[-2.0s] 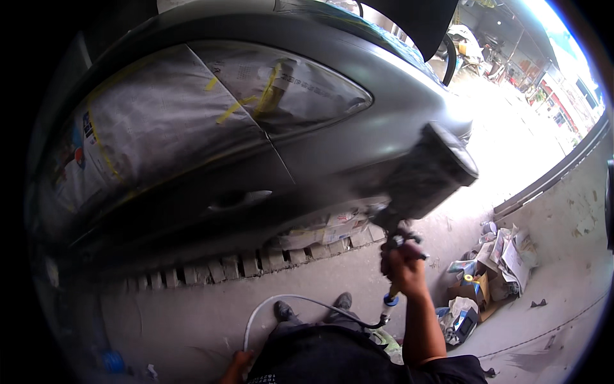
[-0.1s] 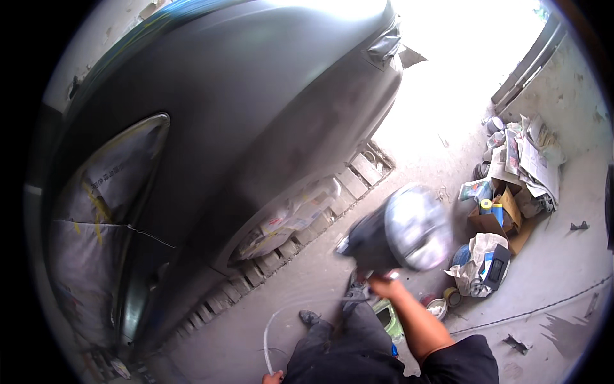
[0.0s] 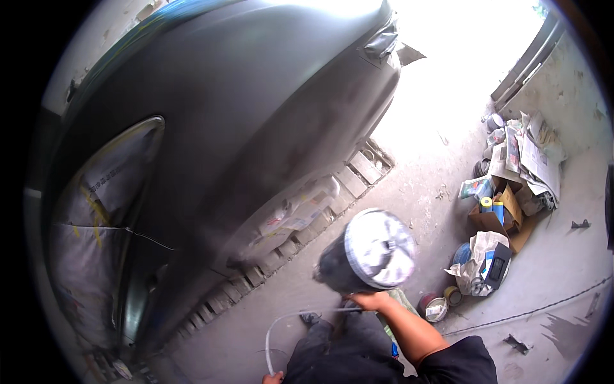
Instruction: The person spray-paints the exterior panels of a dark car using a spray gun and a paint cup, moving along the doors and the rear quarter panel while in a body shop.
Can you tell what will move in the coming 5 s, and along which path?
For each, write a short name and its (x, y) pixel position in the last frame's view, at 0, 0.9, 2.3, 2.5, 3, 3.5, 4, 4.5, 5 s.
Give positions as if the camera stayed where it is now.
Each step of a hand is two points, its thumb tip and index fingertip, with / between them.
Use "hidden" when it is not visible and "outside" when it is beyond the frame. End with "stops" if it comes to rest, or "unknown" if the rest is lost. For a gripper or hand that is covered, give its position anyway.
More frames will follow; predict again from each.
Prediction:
paint spray gun with cup: (357, 261) (341, 274) (404, 228) (342, 272) (355, 249) (278, 270) (309, 308) (336, 319) (396, 251)
grey air hose: (291, 313) (285, 324) (287, 297) (276, 320) (273, 318) (279, 338) (262, 352) (264, 348) (265, 329)
left hand: (280, 371)/(280, 378) (280, 378)/outside (272, 380)/outside (266, 380)/(269, 382) outside outside outside (272, 379)/(274, 383) (271, 371)/(273, 376)
right hand: (349, 291)/(347, 288) (336, 301)/(332, 294) (376, 240)/(374, 237) (330, 282)/(328, 278) (332, 264)/(333, 258) (290, 290)/(291, 285) (304, 315)/(301, 309) (314, 338)/(312, 335) (361, 280)/(359, 282)

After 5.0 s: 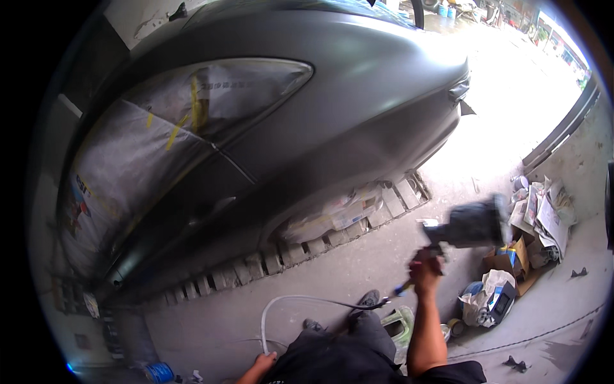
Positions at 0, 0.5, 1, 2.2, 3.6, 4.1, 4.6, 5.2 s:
paint spray gun with cup: (455, 233) (468, 225) (541, 151) (548, 85) (534, 50) outside (533, 45) (507, 45)
grey air hose: (302, 297) (334, 265) (390, 222) (443, 201) (475, 167) (455, 157) (495, 153) (503, 138)
left hand: (276, 351)/(275, 358) (299, 321)/(298, 328) (318, 298)/(317, 305) (402, 292)/(400, 301) (430, 266)/(428, 273) (428, 281)/(429, 289) (451, 260)/(446, 266) (481, 243)/(481, 251)
right hand: (422, 255)/(419, 258) (439, 249)/(435, 245) (517, 169)/(513, 173) (541, 109)/(539, 112) (534, 74)/(534, 80) (488, 29)/(481, 37) (537, 62)/(537, 68) (523, 63)/(519, 67)

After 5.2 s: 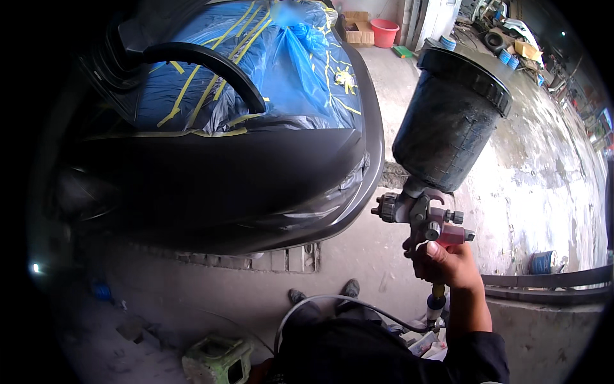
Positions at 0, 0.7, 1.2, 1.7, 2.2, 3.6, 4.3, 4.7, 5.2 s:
paint spray gun with cup: (434, 168) (412, 267) (463, 249) (298, 364) (360, 334) (261, 320) (423, 369) (517, 364) (565, 290)
grey air hose: (341, 298) (322, 300) (305, 301) (254, 325) (245, 337) (231, 348) (282, 336) (333, 328) (367, 284)
left hand: (282, 352)/(284, 356) (271, 360)/(273, 364) (256, 355)/(259, 358) (246, 365)/(247, 367) (253, 363)/(254, 365) (226, 380)/(226, 378) (252, 354)/(251, 353) (266, 342)/(266, 340) (286, 317)/(285, 316)
right hand: (433, 241)/(423, 238) (391, 309)/(390, 298) (420, 272)/(418, 275) (298, 364)/(296, 351) (333, 350)/(337, 337) (250, 343)/(253, 339) (377, 376)/(383, 364) (475, 366)/(485, 350) (533, 296)/(532, 284)

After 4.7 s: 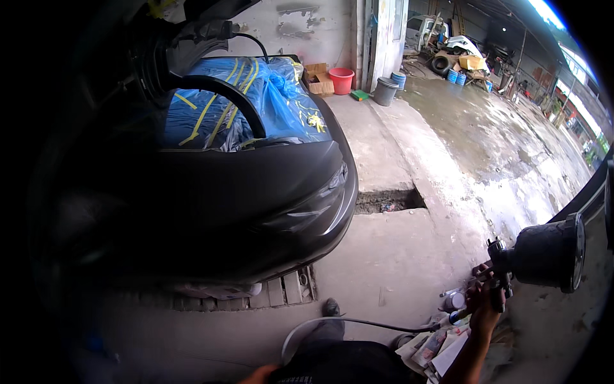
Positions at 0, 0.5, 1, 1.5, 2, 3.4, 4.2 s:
paint spray gun with cup: (523, 261) (533, 201) (479, 178) (429, 190) (447, 185) (481, 109) (473, 70)
grey air hose: (345, 320) (366, 272) (391, 258) (415, 242) (439, 227) (463, 177) (476, 193)
left hand: (279, 368)/(277, 368) (295, 337)/(293, 338) (338, 270)/(333, 274) (421, 240)/(410, 231) (306, 144)/(299, 129) (447, 192)/(435, 184) (453, 236)/(449, 239)
right hand: (486, 281)/(487, 269) (507, 218)/(503, 214) (470, 197)/(463, 194) (434, 227)/(426, 221) (443, 213)/(436, 210) (472, 125)/(462, 126) (473, 78)/(464, 79)

